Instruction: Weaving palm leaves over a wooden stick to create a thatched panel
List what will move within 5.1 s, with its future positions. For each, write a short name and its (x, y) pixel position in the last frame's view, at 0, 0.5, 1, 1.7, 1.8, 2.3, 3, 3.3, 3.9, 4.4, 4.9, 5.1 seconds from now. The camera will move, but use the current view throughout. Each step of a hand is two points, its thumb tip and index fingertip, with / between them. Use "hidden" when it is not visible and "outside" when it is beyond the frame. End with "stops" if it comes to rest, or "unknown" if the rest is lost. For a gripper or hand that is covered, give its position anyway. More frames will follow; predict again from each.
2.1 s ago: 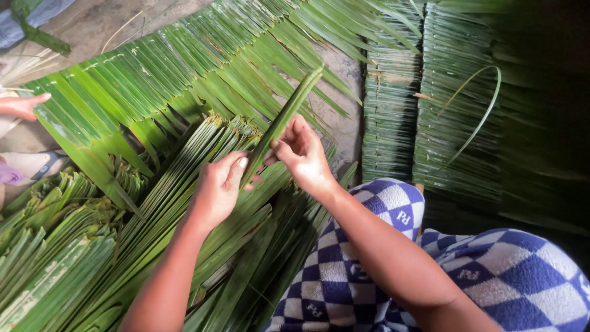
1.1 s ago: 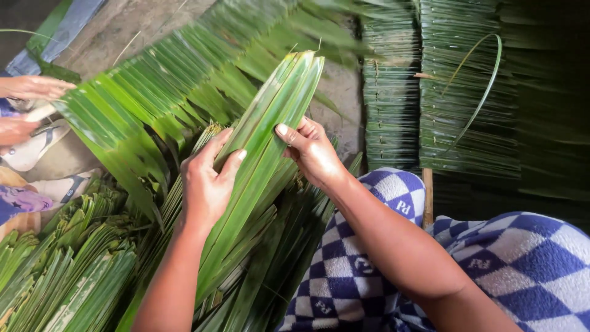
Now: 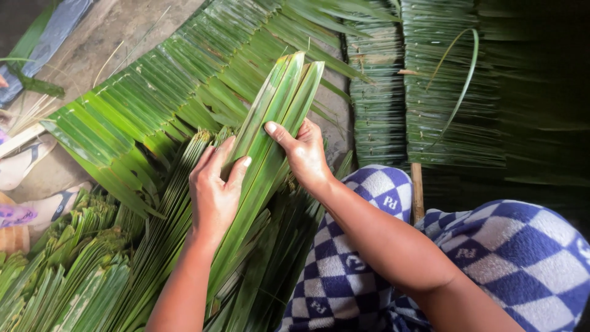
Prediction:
pair of long green palm leaves: (258, 157) (324, 92) (399, 165) (389, 187) (387, 188) (396, 186) (395, 190) (405, 182) (400, 182) (425, 187) (460, 191) (456, 188)
left hand: (249, 160)/(234, 138) (296, 110)/(288, 102) (413, 163)/(399, 147) (418, 184)/(402, 177) (416, 185)/(400, 177) (419, 182)/(403, 173) (417, 187)/(402, 181) (415, 177)/(413, 158) (447, 197)/(411, 180) (448, 182)/(432, 184) (438, 179)/(428, 178) (437, 177)/(426, 176)
right hand: (267, 126)/(271, 123) outside (543, 157)/(542, 172) (485, 192)/(488, 198) (483, 201)/(481, 208) (428, 189)/(427, 193) (426, 184)/(430, 189) (425, 187)/(422, 197) (428, 186)/(429, 191) (433, 185)/(435, 190) (489, 193)/(462, 192) (509, 206)/(485, 195)

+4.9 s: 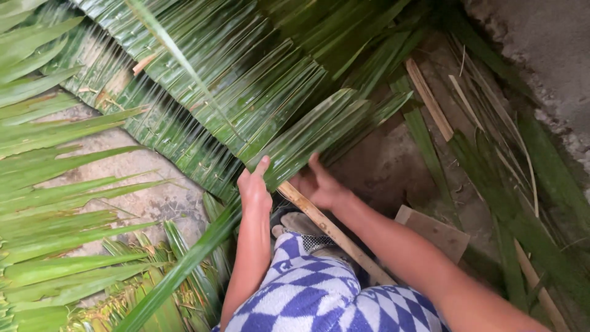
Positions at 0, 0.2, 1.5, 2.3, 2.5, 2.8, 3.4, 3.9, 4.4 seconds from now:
pair of long green palm leaves: (290, 152) (288, 148) (310, 126) (310, 123) (327, 121) (318, 120) (344, 135) stops
left hand: (267, 156)/(262, 157) (264, 155)/(259, 156) (258, 160)/(258, 159) (257, 158)/(262, 162) (260, 167)/(272, 169) (266, 178)/(279, 185) (267, 176)/(277, 180) (258, 160)/(263, 167) (265, 177)/(273, 187)
right hand: (307, 144)/(291, 156) (336, 131)/(315, 130) (278, 162)/(286, 167) (268, 149)/(280, 152) (277, 156)/(289, 152) (280, 153)/(288, 149) (292, 163)/(299, 162) (287, 158)/(297, 157) (288, 159)/(298, 161)

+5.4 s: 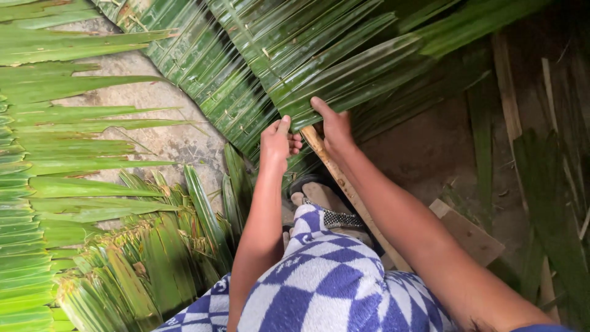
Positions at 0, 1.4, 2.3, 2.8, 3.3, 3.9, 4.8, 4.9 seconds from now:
pair of long green palm leaves: (378, 69) (367, 48) (373, 48) (373, 59) (376, 59) (370, 63) (366, 55) (362, 55)
left hand: (286, 118)/(292, 125) (289, 115)/(293, 129) (285, 94)/(279, 95) (284, 106)/(284, 102) (280, 109)/(275, 106) (284, 108)/(275, 107) (292, 110)/(277, 109) (286, 105)/(277, 110)
right hand: (310, 103)/(322, 98) (313, 78)/(319, 85) (293, 97)/(301, 83) (316, 106)/(320, 114) (307, 110)/(310, 123) (301, 103)/(305, 115) (299, 101)/(308, 109) (296, 105)/(305, 112)

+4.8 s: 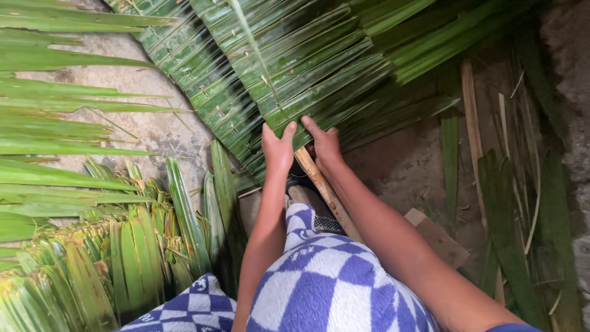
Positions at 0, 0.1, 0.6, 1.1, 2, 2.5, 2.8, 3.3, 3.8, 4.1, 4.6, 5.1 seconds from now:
pair of long green palm leaves: (369, 81) (365, 81) (371, 85) (369, 83) (368, 89) (372, 83) (378, 74) (383, 68) (385, 75) (389, 72) (386, 73) (394, 75)
thin green stitching strip: (247, 32) (247, 32) (247, 32) (247, 32) (247, 32) (247, 32) (247, 32) (213, 13) (434, 146) (404, 181) (419, 184) (417, 125)
left hand: (296, 123)/(280, 121) (291, 118)/(280, 122) (290, 111)/(284, 114) (289, 144)/(287, 148) (294, 113)/(288, 116) (254, 96)/(237, 95) outside outside (295, 95)/(296, 98) (296, 91)/(296, 96) (297, 93)/(299, 98) (307, 96)/(298, 98)
right hand: (302, 116)/(309, 124) (299, 119)/(306, 127) (301, 119)/(308, 125) (292, 117)/(300, 119) (291, 115)/(305, 112) (295, 107)/(304, 108) (305, 105)/(302, 106) (300, 99)/(311, 98) (305, 103)/(313, 101) (306, 100)/(308, 109) (309, 101)/(313, 111) (302, 117)/(310, 96)

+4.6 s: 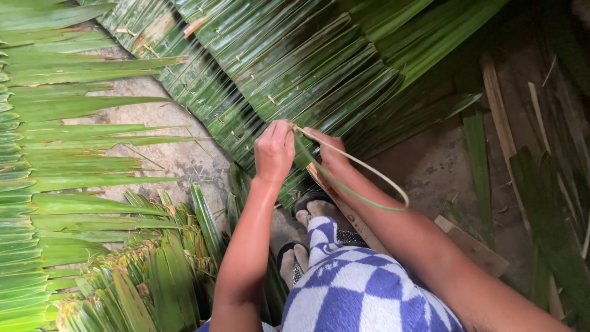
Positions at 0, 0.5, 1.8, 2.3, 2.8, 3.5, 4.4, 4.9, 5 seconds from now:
pair of long green palm leaves: (378, 95) (384, 97) (383, 92) (384, 93) (385, 93) (381, 92) (392, 92) (396, 98) (395, 97)
thin green stitching strip: (404, 203) (399, 147) (386, 163) (370, 169) (361, 167) (362, 159) (351, 152) (361, 166) (362, 151)
left hand: (292, 126)/(294, 130) (302, 128)/(293, 131) (290, 138)/(298, 133) (292, 137)/(303, 134) (294, 133)/(307, 132) (298, 121)/(314, 124) (315, 140)/(313, 140) (314, 146)/(314, 144) (310, 143)/(308, 143)
right hand: (309, 128)/(315, 136) (303, 144)/(309, 124) (311, 125)/(317, 127) (313, 122)/(319, 129) (312, 125)/(317, 131) (314, 124)/(322, 125) (323, 126)/(327, 132) (326, 133)/(323, 136) (325, 134)/(322, 130)

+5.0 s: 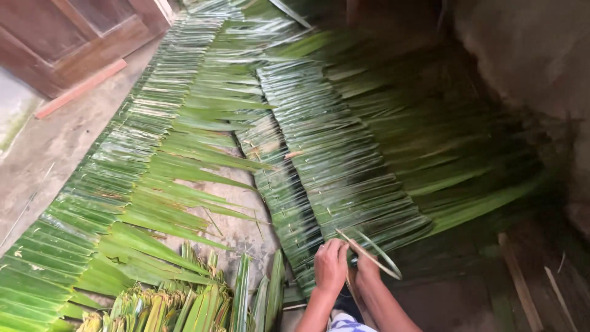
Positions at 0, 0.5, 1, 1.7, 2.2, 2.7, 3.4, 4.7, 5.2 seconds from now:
pair of long green palm leaves: (415, 229) (411, 230) (405, 231) (393, 227) (394, 225) (397, 224) (397, 220) (385, 225) hidden
thin green stitching strip: (387, 263) (290, 200) (320, 215) (322, 221) (316, 218) (326, 201) (339, 180) stops
left hand: (347, 247)/(345, 247) (282, 188)/(277, 191) (307, 213)/(306, 219) (325, 252)/(329, 242) (337, 241)/(331, 257) (273, 261)/(297, 244) (338, 237)/(346, 243) (345, 247)/(339, 241) outside
right hand: (353, 246)/(351, 242) (355, 239)/(351, 241) (345, 244)/(351, 246) (340, 237)/(343, 241) (339, 234)/(343, 238) (340, 234)/(343, 239) (343, 232)/(344, 238) (342, 244)/(334, 256) (330, 152)/(324, 155)

